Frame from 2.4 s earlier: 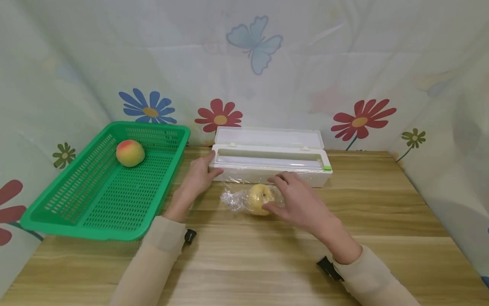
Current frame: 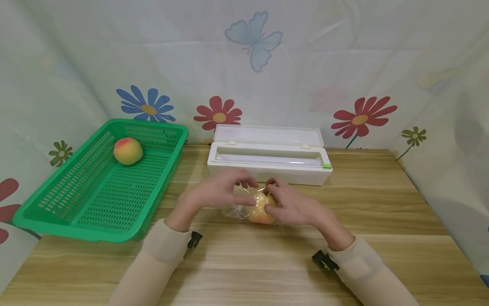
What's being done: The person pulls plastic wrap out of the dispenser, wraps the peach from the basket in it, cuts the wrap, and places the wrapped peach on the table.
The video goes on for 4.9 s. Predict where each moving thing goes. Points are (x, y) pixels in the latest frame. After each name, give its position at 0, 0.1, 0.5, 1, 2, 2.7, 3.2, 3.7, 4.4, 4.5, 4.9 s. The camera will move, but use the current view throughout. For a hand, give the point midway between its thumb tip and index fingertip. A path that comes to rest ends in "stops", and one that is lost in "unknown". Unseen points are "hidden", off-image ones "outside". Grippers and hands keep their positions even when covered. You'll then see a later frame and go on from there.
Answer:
peach in clear plastic wrap: (261, 207) (262, 208) (262, 208) (261, 207) (260, 204) (262, 201) (264, 189) (263, 181) (260, 174) stops
left hand: (259, 194) (261, 200) (264, 205) (264, 203) (259, 199) (256, 185) (256, 178) (259, 168) (259, 163) (259, 163) (263, 162)
right hand: (268, 199) (267, 199) (266, 195) (268, 194) (261, 203) (267, 202) (268, 192) (269, 185) (267, 180) stops

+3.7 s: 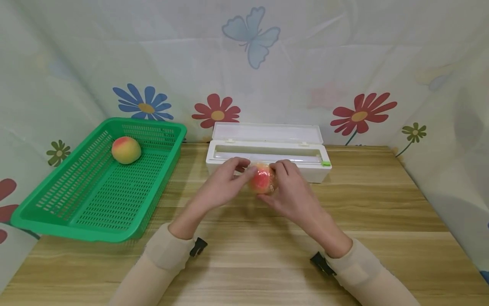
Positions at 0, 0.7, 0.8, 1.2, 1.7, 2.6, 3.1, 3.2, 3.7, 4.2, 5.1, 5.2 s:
peach in clear plastic wrap: (262, 179) (259, 172) (259, 172) (257, 170) (255, 171) (248, 159) (254, 160) (255, 160) (256, 161) (262, 167) stops
left hand: (257, 166) (258, 161) (258, 161) (262, 160) (261, 164) (249, 151) (255, 154) (255, 154) (257, 155) (264, 162) stops
right hand: (267, 183) (266, 178) (265, 178) (265, 177) (263, 178) (273, 172) (282, 160) (282, 159) (286, 159) (289, 158) (268, 168) (270, 168)

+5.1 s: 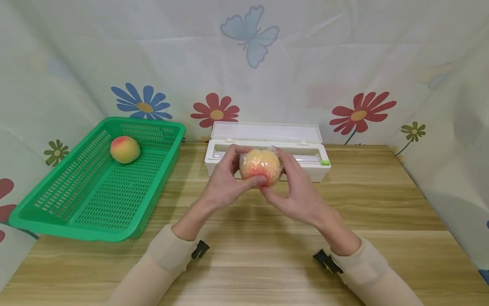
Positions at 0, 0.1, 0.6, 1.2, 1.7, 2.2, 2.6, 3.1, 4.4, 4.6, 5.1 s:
peach in clear plastic wrap: (261, 167) (261, 168) (265, 172) (266, 174) (264, 173) (259, 175) (256, 172) (256, 172) (281, 176) (294, 172) (334, 160)
left hand: (264, 164) (264, 164) (267, 168) (268, 171) (265, 168) (262, 166) (256, 161) (258, 160) (251, 156) (245, 155) (234, 156)
right hand: (267, 168) (269, 168) (266, 173) (265, 176) (264, 176) (265, 171) (263, 174) (263, 173) (284, 178) (297, 175) (335, 161)

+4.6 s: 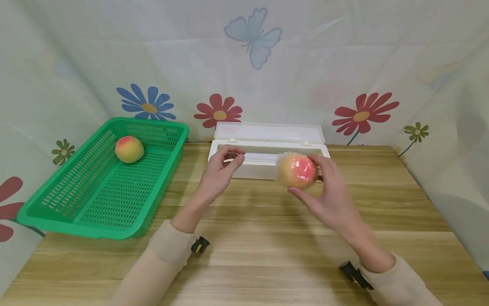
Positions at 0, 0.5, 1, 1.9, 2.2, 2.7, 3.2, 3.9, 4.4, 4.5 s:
peach in clear plastic wrap: (297, 172) (336, 160) (360, 163) (393, 181) (393, 182) (394, 183) stops
left hand: (248, 155) (237, 155) (239, 162) (239, 164) (239, 164) (239, 161) (234, 157) stops
right hand: (300, 174) (337, 161) (361, 162) (400, 180) (399, 182) (367, 163) (318, 160) (314, 165) stops

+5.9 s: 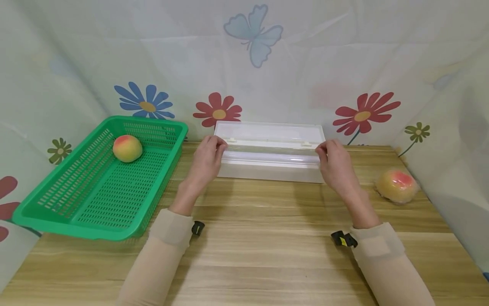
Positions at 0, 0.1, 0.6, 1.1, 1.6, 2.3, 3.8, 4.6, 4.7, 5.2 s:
left hand: (230, 147) (230, 146) (232, 147) (236, 156) (232, 155) (232, 154) (230, 137) (228, 138) stops
right hand: (319, 151) (320, 150) (318, 147) (317, 154) (319, 158) (319, 158) (328, 141) (332, 143) (333, 144) (335, 147)

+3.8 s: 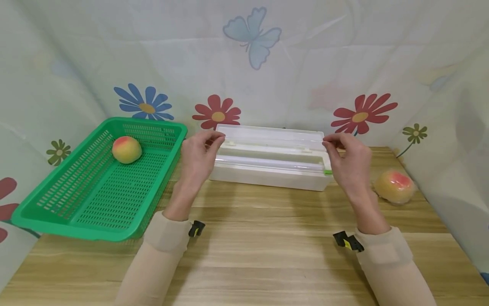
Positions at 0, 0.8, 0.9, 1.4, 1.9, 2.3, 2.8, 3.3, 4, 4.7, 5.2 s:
clear plastic wrap sheet: (273, 149) (274, 151) (274, 150) (275, 151) (275, 152) (275, 153) (275, 154) (276, 154) (277, 156) (276, 170) (275, 174)
left hand: (228, 138) (227, 139) (227, 139) (226, 141) (226, 144) (224, 146) (222, 146) (221, 145) (218, 150) (220, 167) (227, 174)
right hand: (326, 142) (330, 144) (331, 145) (333, 148) (336, 151) (338, 153) (341, 153) (345, 155) (352, 157) (340, 177) (329, 184)

